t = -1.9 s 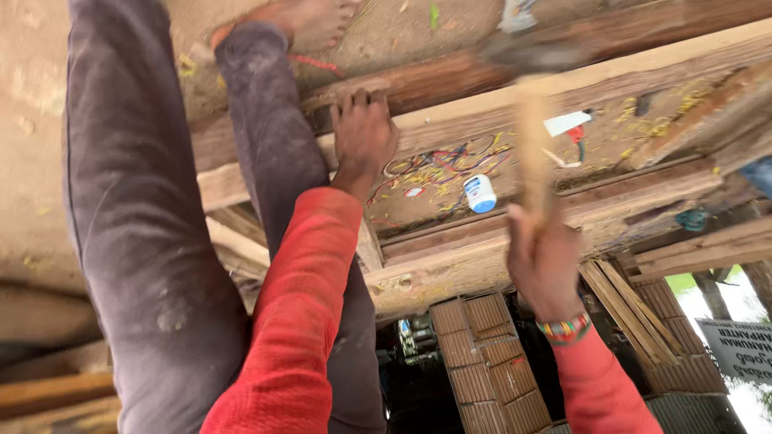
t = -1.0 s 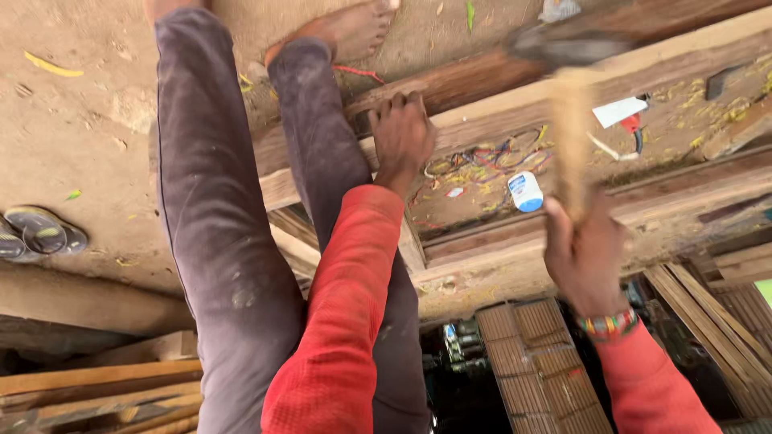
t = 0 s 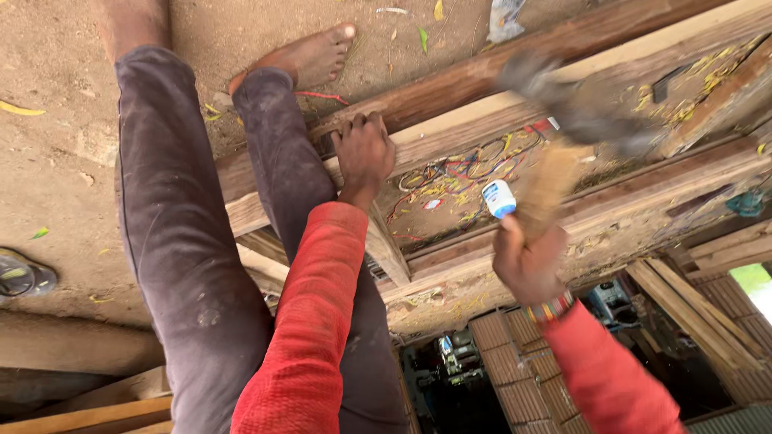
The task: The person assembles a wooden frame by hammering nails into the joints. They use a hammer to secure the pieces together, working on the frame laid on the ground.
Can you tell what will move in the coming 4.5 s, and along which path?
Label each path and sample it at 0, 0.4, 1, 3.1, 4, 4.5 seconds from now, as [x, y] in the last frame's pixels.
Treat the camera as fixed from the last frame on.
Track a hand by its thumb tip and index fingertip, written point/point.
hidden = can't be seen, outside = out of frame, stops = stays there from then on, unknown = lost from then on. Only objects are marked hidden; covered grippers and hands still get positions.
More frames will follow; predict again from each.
ball-peen hammer with wooden handle: [556, 163] [588, 113] [580, 111] [398, 253] [406, 198] [705, 109]
right hand: [504, 214]/[505, 226] [542, 205]/[552, 192] [528, 187]/[528, 193] [373, 321]/[379, 311] [401, 237]/[393, 223] [674, 139]/[660, 143]

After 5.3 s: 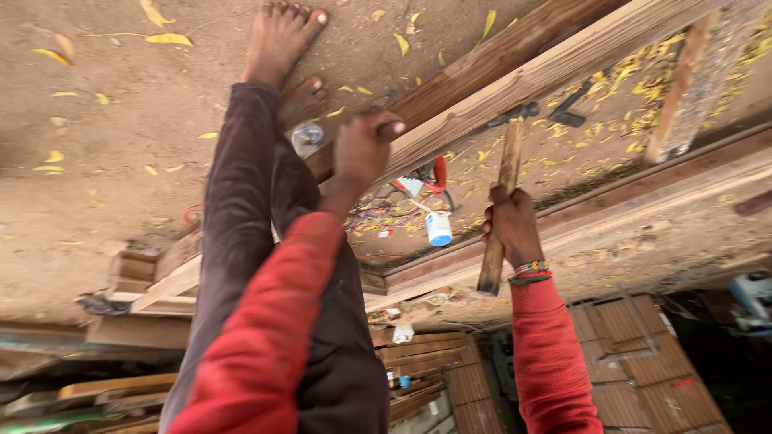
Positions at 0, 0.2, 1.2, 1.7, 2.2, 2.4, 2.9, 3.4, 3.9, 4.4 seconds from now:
ball-peen hammer with wooden handle: [508, 178] [509, 179] [503, 175] outside outside outside outside outside outside outside
left hand: [400, 126]/[398, 123] [434, 126]/[430, 125] [547, 48]/[543, 41] outside outside outside outside outside outside outside
right hand: [493, 185]/[493, 200] [494, 192]/[495, 207] [496, 186]/[491, 196] outside outside outside outside outside outside outside

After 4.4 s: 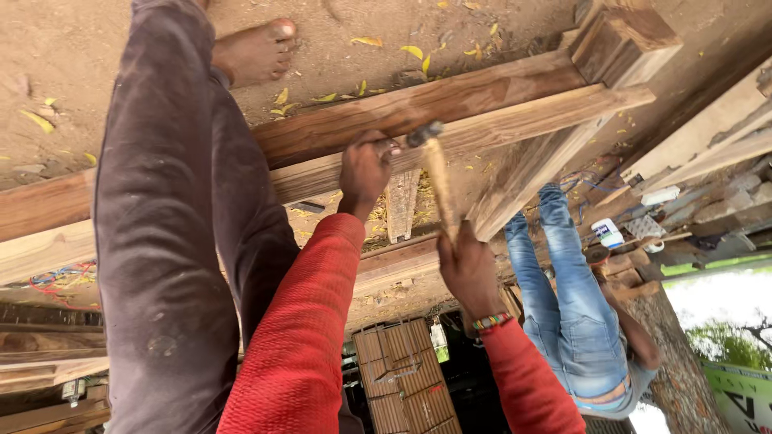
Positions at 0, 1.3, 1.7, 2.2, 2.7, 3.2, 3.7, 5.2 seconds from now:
ball-peen hammer with wooden handle: [443, 193] [437, 201] [441, 191] [439, 188] [452, 175] [486, 192] [545, 274] [434, 151]
left hand: [388, 153]/[393, 145] [392, 164]/[399, 154] [389, 163]/[405, 149] [363, 146]/[359, 130] [364, 145]/[359, 134] [358, 142]/[355, 136] [350, 126]/[344, 134] [350, 126]/[344, 127]
right hand: [440, 232]/[454, 228] [443, 241]/[461, 240] [443, 235]/[462, 223] [443, 235]/[460, 232] [453, 230]/[473, 223] [462, 238]/[467, 239] [460, 250]/[453, 259] [434, 217]/[451, 212]

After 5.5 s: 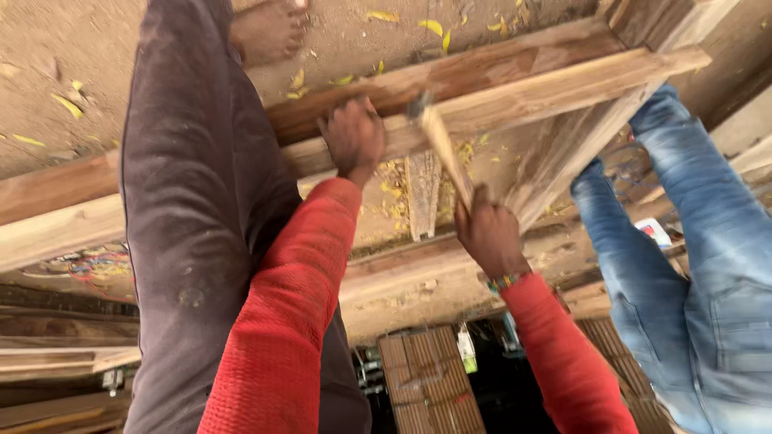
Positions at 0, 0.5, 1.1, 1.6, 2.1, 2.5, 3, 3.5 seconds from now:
ball-peen hammer with wooden handle: [446, 157] [447, 140] [505, 125] [478, 129] [461, 140] [412, 89] outside hidden
left hand: [373, 106]/[364, 103] [370, 103]/[363, 107] [373, 107]/[369, 110] [361, 111]/[358, 107] [372, 105]/[372, 108] outside outside outside
right hand: [457, 203]/[479, 191] [462, 191]/[483, 186] [487, 187]/[507, 184] [467, 190]/[494, 178] [466, 182]/[491, 171] [395, 124]/[398, 140] [219, 55]/[238, 69] unknown

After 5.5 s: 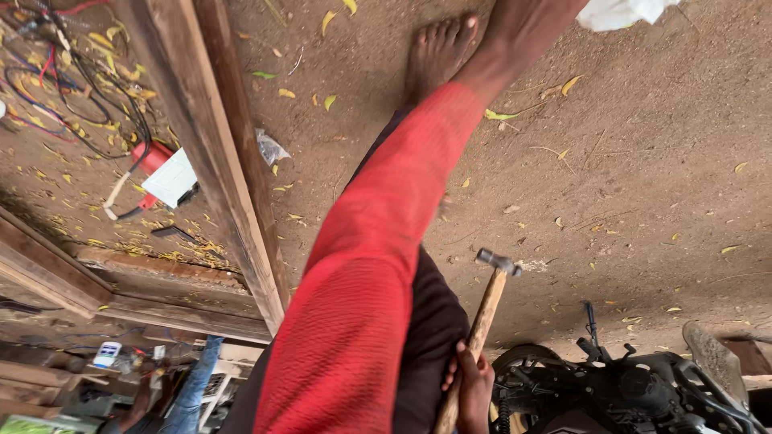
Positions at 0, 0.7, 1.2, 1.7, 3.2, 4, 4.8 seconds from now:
ball-peen hammer with wooden handle: [480, 325] [428, 325] [364, 348] [355, 348] [316, 317] [316, 337] [316, 332]
left hand: [569, 40]/[569, 13] [270, 167]/[281, 157] [270, 190]/[273, 188] [257, 193]/[258, 188] [267, 233]/[264, 232] unknown
right hand: [461, 346]/[456, 355] [408, 342]/[409, 344] [343, 366]/[344, 366] [340, 360]/[339, 358] [301, 336]/[302, 331] [302, 350]/[305, 345] [302, 343]/[305, 339]

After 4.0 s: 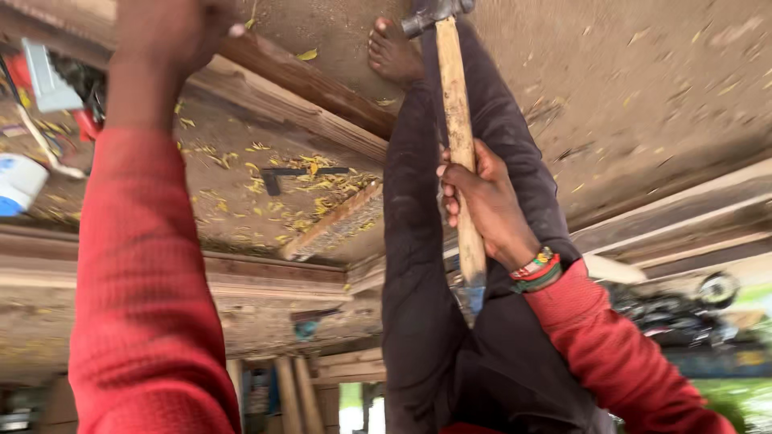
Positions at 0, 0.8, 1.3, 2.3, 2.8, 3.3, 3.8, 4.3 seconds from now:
ball-peen hammer with wooden handle: [458, 127] [479, 133] [373, 85] [276, 84] [269, 120] [285, 91] [287, 71] [308, 61]
small metal nail: hidden [161, 31] [172, 33] [190, 33] [191, 34] [191, 36] [199, 40] hidden
right hand: [447, 172]/[450, 160] [467, 171]/[468, 160] [372, 144]/[382, 128] [285, 153]/[297, 137] [279, 175]/[289, 160] [286, 162]/[299, 148] [279, 152]/[295, 139] [302, 128]/[314, 122]

